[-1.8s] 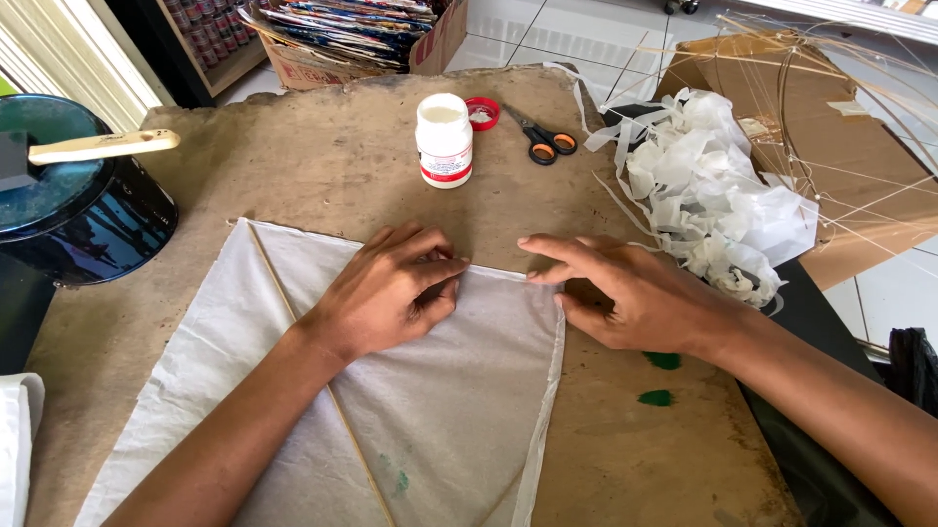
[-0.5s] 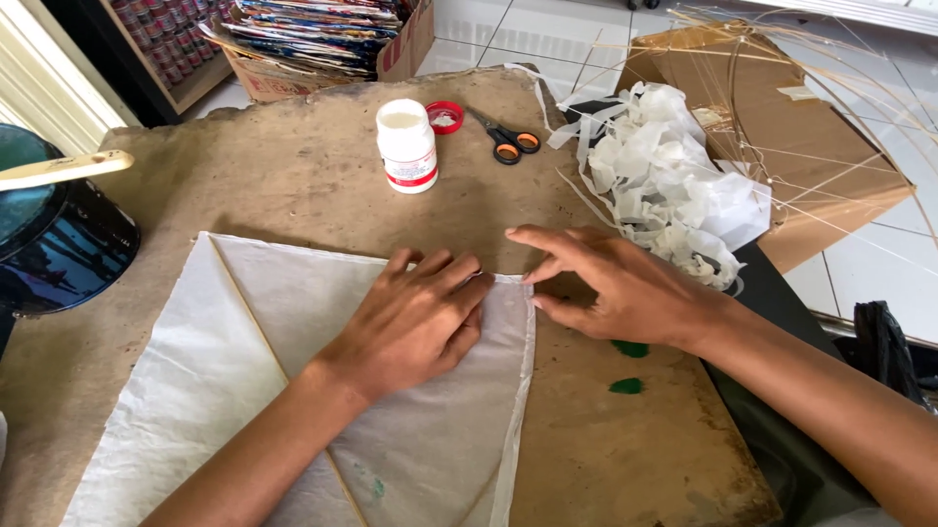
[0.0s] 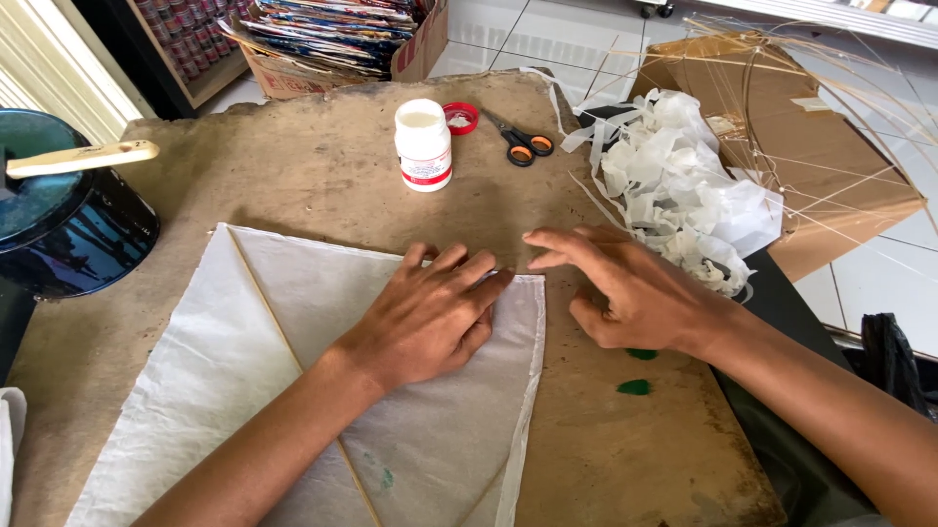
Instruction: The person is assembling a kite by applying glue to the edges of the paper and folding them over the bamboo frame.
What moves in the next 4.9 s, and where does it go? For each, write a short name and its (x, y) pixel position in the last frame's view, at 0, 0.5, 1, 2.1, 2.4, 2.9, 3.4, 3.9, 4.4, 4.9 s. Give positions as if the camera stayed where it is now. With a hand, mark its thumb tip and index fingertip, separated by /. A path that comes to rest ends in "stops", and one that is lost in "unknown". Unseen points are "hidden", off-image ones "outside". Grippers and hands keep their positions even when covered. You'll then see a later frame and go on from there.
white paper kite with bamboo frame: (331, 410) (331, 410) (331, 410) (331, 410) (331, 410) (345, 427) (351, 430) (356, 429) (369, 423) (406, 408)
left hand: (485, 308)/(502, 289) (483, 312)/(509, 284) (481, 310)/(506, 260) (424, 328)/(437, 251) (407, 316)/(408, 240) (346, 295)/(327, 292) (350, 302)/(334, 292) (273, 263)/(262, 236) (281, 232)/(272, 198) (350, 197)/(342, 171)
right hand: (571, 299)/(524, 226) (586, 294)/(539, 215) (585, 296)/(521, 235) (517, 324)/(472, 271) (516, 330)/(473, 276) (518, 322)/(481, 279) (487, 311)/(459, 278) (475, 297)/(455, 249) (522, 307)/(494, 242) (402, 222)/(387, 171)

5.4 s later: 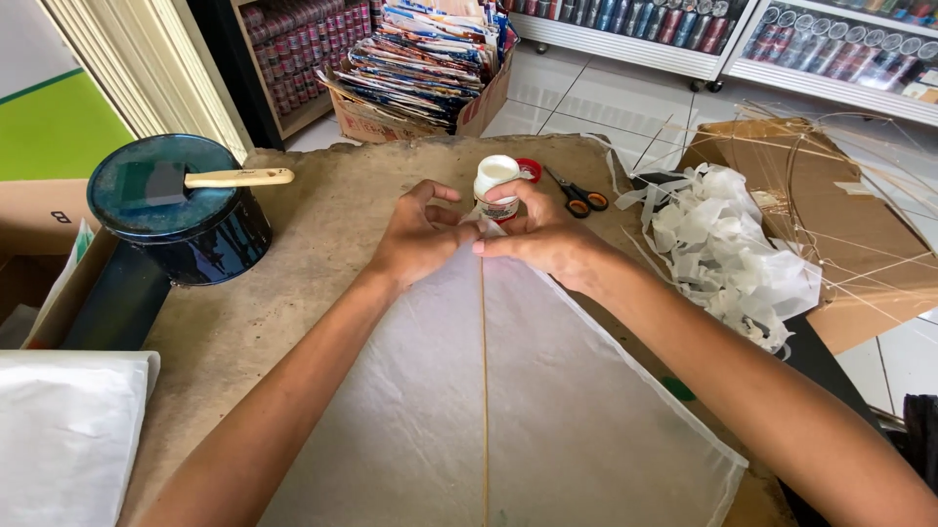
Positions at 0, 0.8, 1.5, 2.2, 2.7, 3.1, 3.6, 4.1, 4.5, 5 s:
white paper kite with bamboo frame: (487, 410) (525, 407) (524, 401) (491, 401) (489, 407) (506, 416) (496, 416) (513, 417) (522, 413) (562, 425)
left hand: (480, 231)/(461, 198) (538, 262)/(543, 223) (609, 351)/(607, 335) (550, 362)/(533, 329) (552, 374)/(555, 366) (571, 388)/(587, 385) (404, 279)/(400, 267) (414, 261)/(424, 256) (447, 242)/(463, 235) (530, 243)/(550, 242)
right hand: (477, 250)/(487, 197) (642, 257)/(646, 212) (670, 274)/(651, 238) (577, 270)/(583, 236) (583, 277)/(571, 240) (574, 276)/(563, 237) (530, 305)/(531, 259) (544, 285)/(541, 255) (571, 287)/(560, 256) (616, 290)/(610, 246)

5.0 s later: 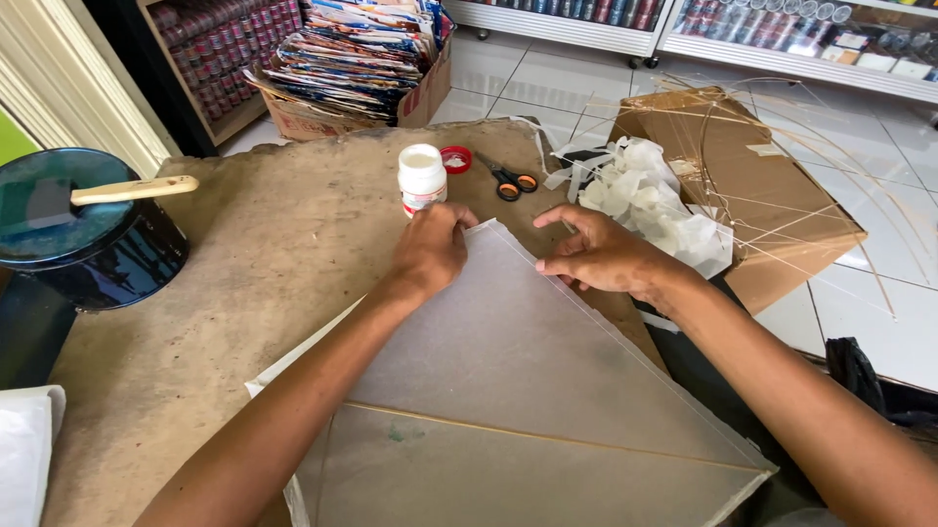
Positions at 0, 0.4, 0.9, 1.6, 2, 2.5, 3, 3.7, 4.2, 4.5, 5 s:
white paper kite with bamboo frame: (495, 410) (482, 400) (476, 381) (486, 379) (485, 382) (482, 379) (472, 368) stops
left hand: (457, 232)/(479, 228) (490, 218)/(509, 219) (494, 208)/(513, 206) (523, 260)/(515, 228) (547, 343)/(517, 257) (539, 328)/(520, 252) (441, 222)/(399, 179) (424, 207)/(405, 166) (425, 209)/(408, 171) (423, 208)/(406, 170) (438, 208)/(407, 169)
right hand: (541, 270)/(535, 227) (555, 270)/(546, 221) (561, 256)/(556, 205) (549, 261)/(536, 217) (546, 259)/(537, 213) (548, 258)/(533, 218) (496, 240)/(489, 210) (417, 199)/(417, 164) (420, 206)/(418, 182) (420, 206)/(419, 188) (421, 202)/(418, 160)

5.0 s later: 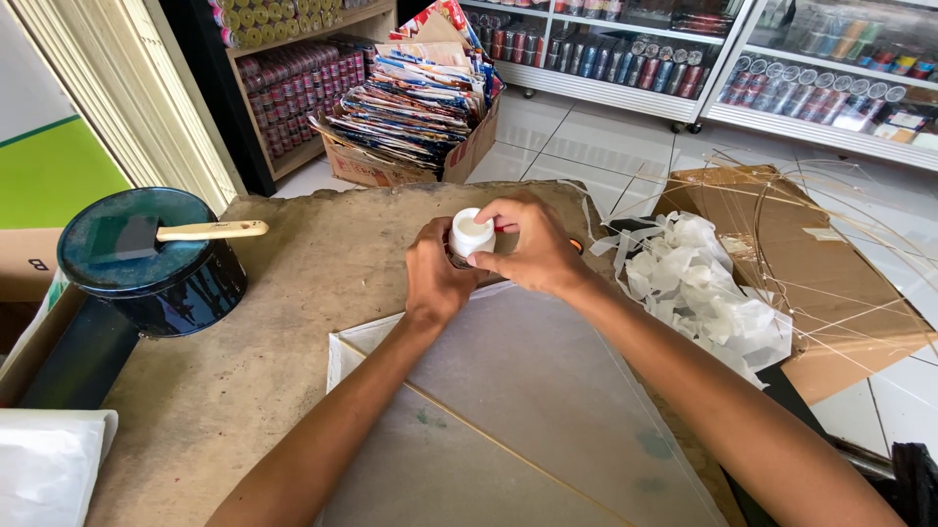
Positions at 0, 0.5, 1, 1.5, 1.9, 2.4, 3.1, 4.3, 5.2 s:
left hand: (486, 268)/(460, 228) (490, 265)/(459, 226) (558, 311)/(570, 281) (547, 315)/(565, 288) (550, 317)/(566, 294) (549, 317)/(568, 295) (547, 318)/(567, 296) (543, 317)/(567, 295) (571, 326)/(566, 295)
right hand: (472, 262)/(472, 222) (529, 270)/(528, 229) (572, 311)/(578, 273) (575, 310)/(575, 273) (572, 308)/(573, 276) (573, 310)/(569, 278) (568, 311)/(568, 281) (575, 318)/(577, 297) (598, 337)/(592, 302)

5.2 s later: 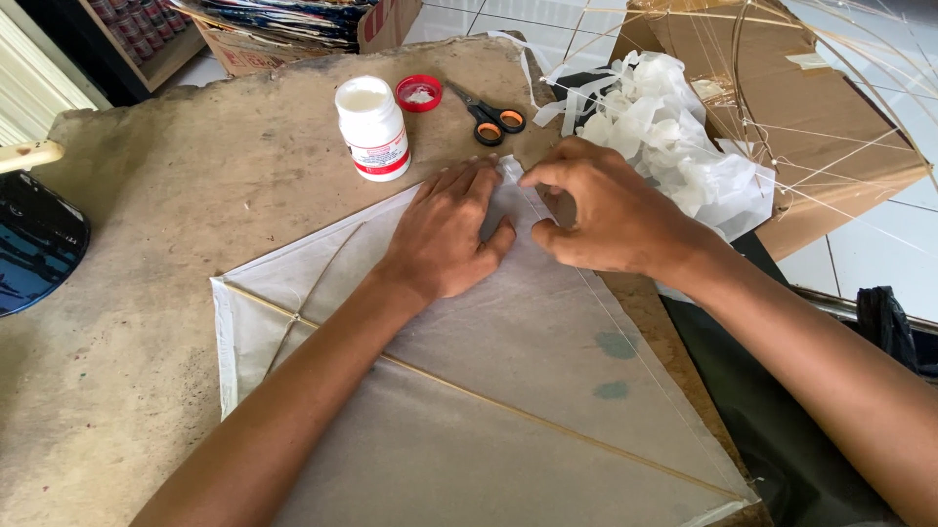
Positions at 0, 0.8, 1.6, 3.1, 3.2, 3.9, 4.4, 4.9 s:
left hand: (511, 220)/(502, 181) (509, 220)/(498, 183) (513, 224)/(501, 174) (383, 166)/(322, 135) (390, 169)/(324, 132) (517, 252)/(516, 192) (514, 248)/(511, 174) (516, 247)/(508, 174)
right hand: (541, 230)/(532, 186) (542, 240)/(529, 199) (559, 182)/(536, 155) (358, 152)/(350, 108) (374, 145)/(355, 95) (544, 253)/(538, 202) (533, 252)/(529, 204) (537, 252)/(526, 198)

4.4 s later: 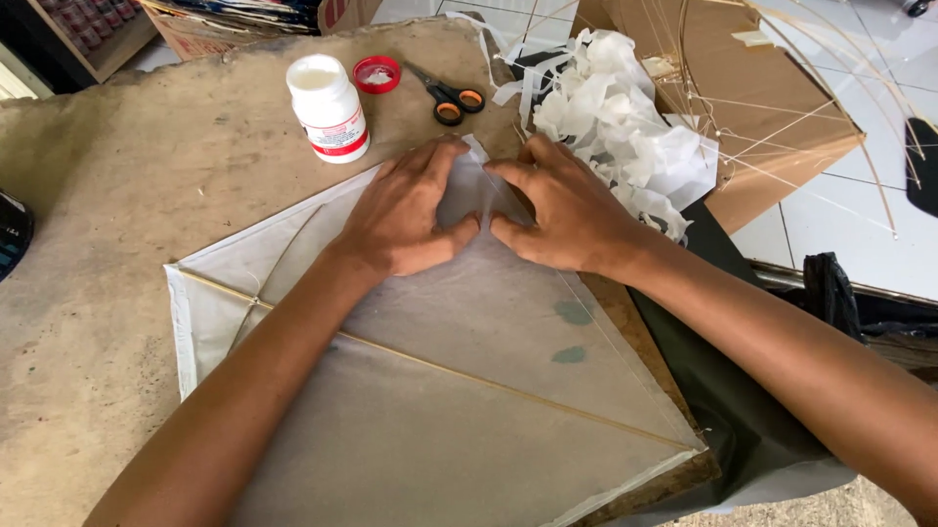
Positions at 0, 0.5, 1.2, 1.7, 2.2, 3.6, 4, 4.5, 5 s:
left hand: (474, 218)/(468, 147) (476, 217)/(466, 146) (481, 219)/(470, 166) (480, 217)/(474, 161) (484, 217)/(472, 157) (482, 219)/(468, 152) (481, 219)/(467, 154) (482, 221)/(464, 148) (454, 211)/(441, 161)
right hand: (493, 221)/(488, 176) (496, 222)/(484, 170) (494, 223)/(492, 181) (501, 230)/(499, 182) (500, 228)/(487, 171) (509, 235)/(500, 198) (525, 249)/(528, 233) (536, 206)/(512, 167) (332, 113)/(313, 60)

